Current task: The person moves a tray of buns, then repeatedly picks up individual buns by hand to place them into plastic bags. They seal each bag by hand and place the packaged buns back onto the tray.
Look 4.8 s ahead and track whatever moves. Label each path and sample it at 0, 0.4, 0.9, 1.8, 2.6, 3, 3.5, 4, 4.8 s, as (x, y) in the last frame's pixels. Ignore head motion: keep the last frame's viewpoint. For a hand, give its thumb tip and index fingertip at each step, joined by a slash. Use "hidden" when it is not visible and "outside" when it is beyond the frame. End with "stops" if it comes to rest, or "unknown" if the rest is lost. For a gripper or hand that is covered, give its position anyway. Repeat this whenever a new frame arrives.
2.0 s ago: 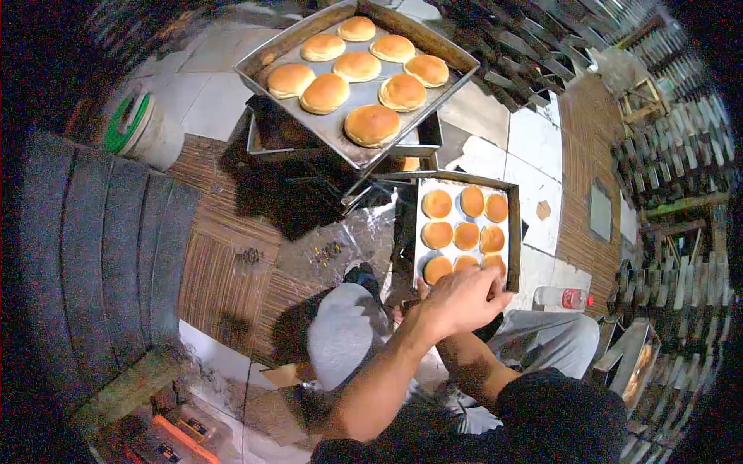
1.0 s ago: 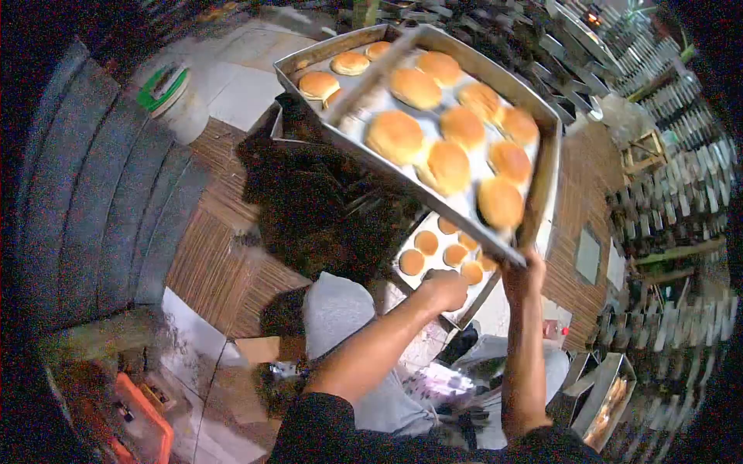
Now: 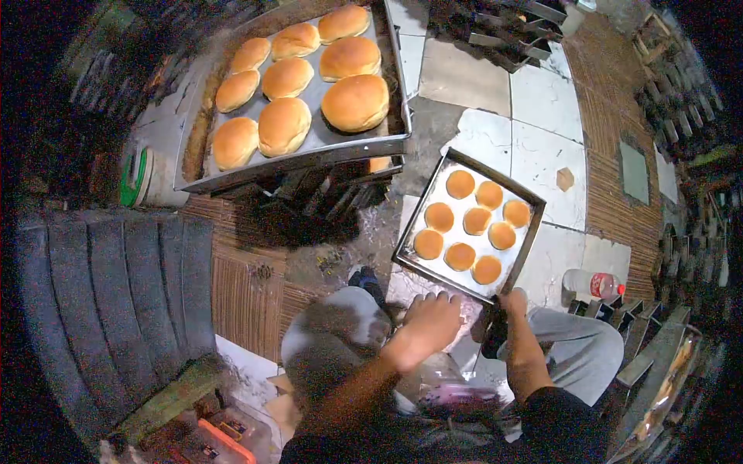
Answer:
metal baking tray of buns: (471, 226) (463, 239) (464, 161) (296, 56) (244, 64) (251, 78) (318, 93) (453, 191) (534, 229)
metal baking tray of buns: (296, 95) (296, 95) (296, 95) (296, 95) (296, 95) (335, 103) (349, 228) (393, 265) (492, 344)
crisscrossed stack of metal trays: (331, 188) (331, 188) (331, 188) (331, 188) (331, 188) (325, 171) (365, 249) (392, 285) (450, 356)
pink bundle of plastic bags: (460, 396) (460, 396) (460, 396) (460, 396) (460, 396) (460, 396) (460, 396) (446, 400) (425, 405)
round golden bun: (486, 269) (472, 310) outside (307, 103) (260, 86) (260, 96) (242, 168) (389, 302) (443, 353)
round golden bun: (502, 235) (504, 250) (580, 225) (355, 40) (284, 37) (298, 33) (321, 129) (486, 278) (539, 329)
left hand: (459, 320)/(451, 307) (439, 315)/(436, 310) (427, 344)/(422, 327) (413, 299)/(408, 287) (395, 287)/(390, 273) (410, 261)/(393, 257) (430, 313)/(421, 308) (398, 366)/(394, 363) (402, 386)/(396, 379)
right hand: (503, 293)/(510, 298) (515, 310)/(512, 312) (562, 393)/(533, 340) (427, 120)/(405, 117) (366, 245)/(364, 242) (349, 230)/(352, 225) (446, 224)/(449, 223) (526, 292)/(528, 291) (463, 366)/(462, 362)

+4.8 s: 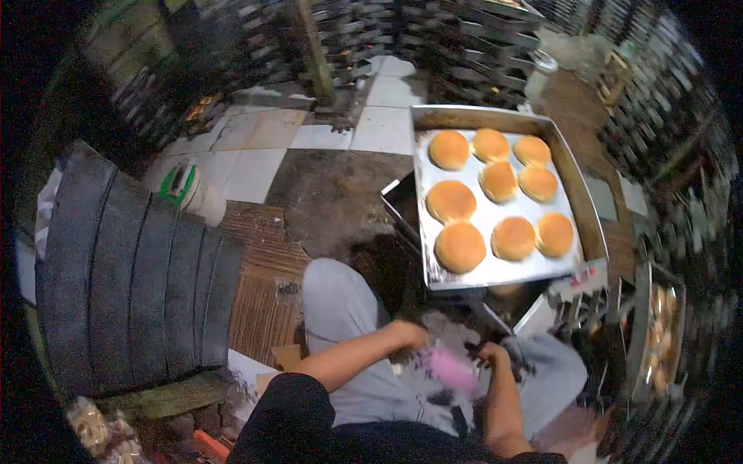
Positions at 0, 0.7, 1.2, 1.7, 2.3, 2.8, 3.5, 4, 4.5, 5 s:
pink bundle of plastic bags: (448, 368) (425, 378) (421, 370) (431, 375) (421, 378) (430, 372) stops
clear printed plastic bag: hidden hidden hidden hidden hidden hidden (431, 383) (526, 404) (484, 408) (516, 381)
left hand: (428, 348)/(421, 347) (411, 384)/(407, 361) (424, 350)/(419, 349) (422, 371)/(424, 363) (405, 369)/(404, 365) (416, 400)/(417, 380) (427, 364)/(442, 360) (399, 350)/(407, 319) (386, 350)/(384, 344) (399, 394)/(392, 381)
right hand: (473, 353)/(472, 352) (433, 388)/(437, 374) (431, 384)/(434, 370) (426, 392)/(424, 388) (428, 397)/(430, 388) (434, 399)/(440, 391) (428, 409)/(437, 375) (526, 425)/(512, 361) (500, 395)/(479, 372) (534, 370)/(529, 360)

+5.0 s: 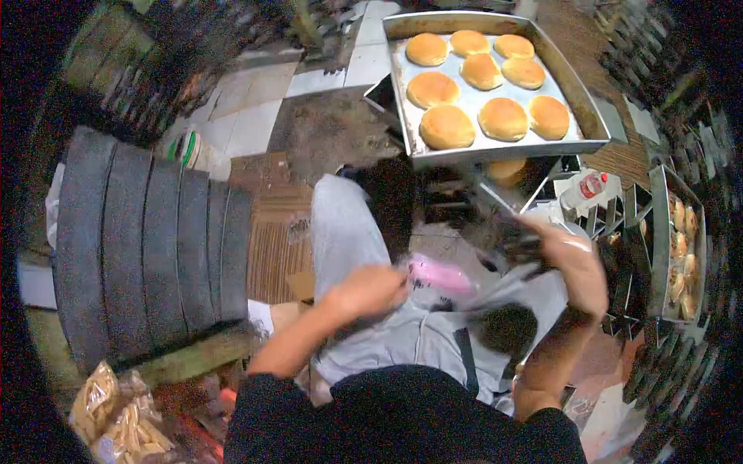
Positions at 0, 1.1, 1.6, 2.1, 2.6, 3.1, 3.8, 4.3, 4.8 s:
clear printed plastic bag: (528, 267) (586, 280) (606, 335) (489, 309) (468, 271) (546, 321) (549, 321) (425, 286) (399, 296)
left hand: (403, 299)/(396, 285) (382, 264)/(377, 267) (249, 213)/(227, 193) (387, 240)/(386, 210) (392, 222)/(409, 222) (390, 219)/(411, 221) (395, 220)/(412, 223) (401, 220)/(414, 222) (399, 215)/(408, 222)
right hand: (546, 249)/(540, 242) (595, 241)/(570, 215) (598, 251)/(562, 235) (475, 272)/(468, 280) (481, 256)/(465, 253) (504, 278)/(489, 267) (471, 271)/(459, 277) (452, 265)/(438, 283) (443, 262)/(439, 281)

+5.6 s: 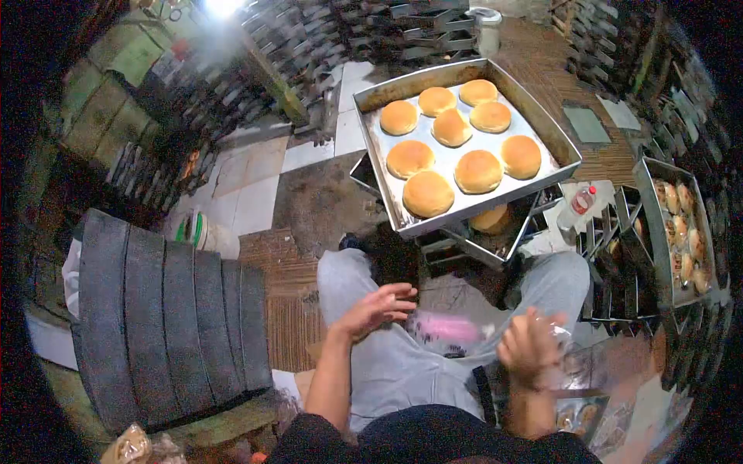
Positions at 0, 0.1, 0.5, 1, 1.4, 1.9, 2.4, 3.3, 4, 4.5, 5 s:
round golden bun: (427, 195) (427, 195) (427, 195) (427, 195) (427, 195) (427, 195) (427, 195) (415, 183) (370, 281) (369, 255) (322, 267)
clear printed plastic bag: (563, 357) (466, 339) (459, 322) (426, 351) (451, 330) (433, 321) (394, 268) (372, 253) (377, 273) (375, 259) (329, 267)
left hand: (395, 301)/(409, 294) (410, 336)/(423, 322) (402, 358)/(420, 365) (400, 344)/(423, 342) (417, 353)/(424, 348) (419, 326)/(428, 301) (363, 257)/(367, 244) (324, 254)/(343, 243) (328, 284)/(356, 260) (338, 264)/(364, 244) (289, 285)/(313, 256)
right hand: (537, 323)/(525, 335) (494, 338)/(487, 354) (568, 305)/(549, 322) (463, 342)/(458, 345) (470, 323)/(486, 330) (429, 360)/(428, 329) (375, 326)/(378, 282) (406, 167)/(415, 157) (382, 324)/(369, 292) (365, 338)/(369, 332) (365, 385)/(368, 374)

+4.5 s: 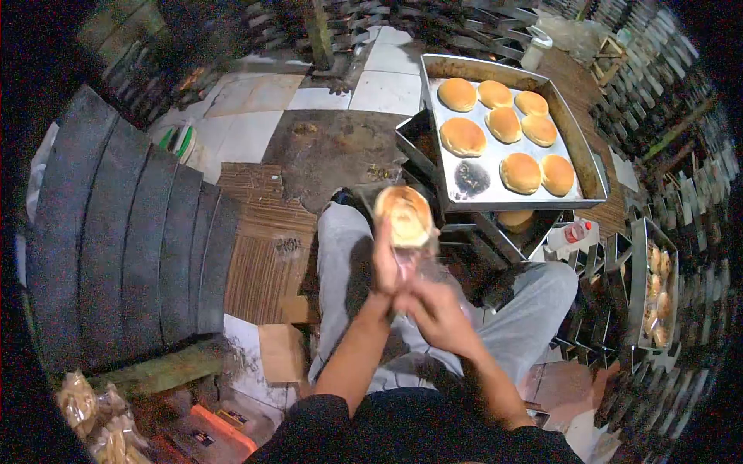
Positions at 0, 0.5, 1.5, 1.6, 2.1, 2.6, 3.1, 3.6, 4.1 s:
round golden bun: (403, 217) (357, 215) (380, 268) (374, 269) (358, 274) (431, 251) (465, 173) stops
clear printed plastic bag: (403, 223) (355, 218) (381, 270) (377, 270) (358, 277) (430, 251) (465, 173) stops
left hand: (377, 217)/(407, 204) (327, 226)/(362, 200) (346, 269)/(345, 264) (347, 271)/(344, 269) (334, 282)/(328, 290) (412, 341)/(403, 351) (415, 287)/(413, 273) (425, 322)/(424, 319) (442, 306)/(443, 297)
right hand: (399, 306)/(403, 300) (406, 359)/(407, 347) (402, 267)/(396, 255) (414, 253)/(411, 250) (392, 262)/(392, 275) (453, 250)/(459, 219) (438, 317)/(442, 309) (440, 335)/(446, 317) (477, 312)/(481, 299)

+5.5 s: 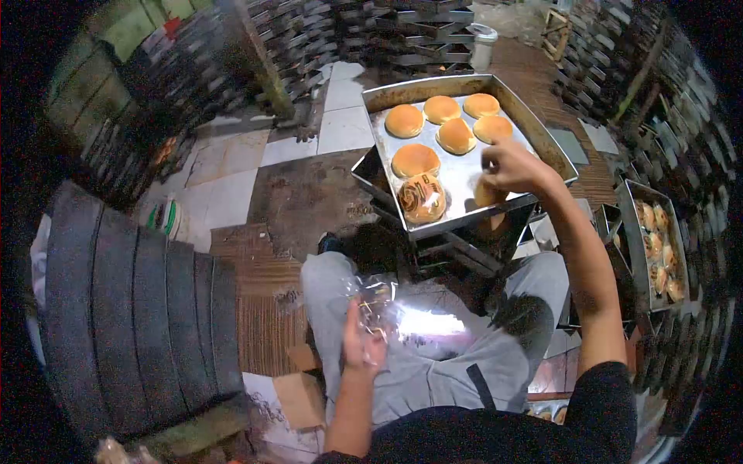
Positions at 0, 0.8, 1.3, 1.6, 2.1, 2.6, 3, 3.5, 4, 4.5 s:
round golden bun: (489, 190) (368, 279) (347, 259) (330, 273) (364, 318) (389, 333) (351, 326) (450, 232) (467, 172) (467, 172)
clear printed plastic bag: (375, 309) (367, 272) (354, 262) (332, 276) (364, 315) (392, 331) (352, 328) (450, 234) (467, 172) (467, 172)
left hand: (350, 302)/(373, 290) (330, 280)/(364, 257) (314, 269)/(340, 244) (299, 281)/(328, 254) (341, 320)/(339, 313) (341, 310)/(333, 313) (325, 341)/(323, 346) (410, 332)/(403, 342) (405, 294)/(398, 279) (422, 347)/(418, 346)
right hand: (486, 183)/(491, 177) (382, 333)/(368, 310) (396, 403)/(391, 399) (411, 417)/(403, 413) (373, 306)/(372, 300) (395, 295)/(399, 293) (375, 313)/(376, 326) (455, 237)/(484, 204) (433, 343)/(438, 338) (443, 363)/(445, 356)

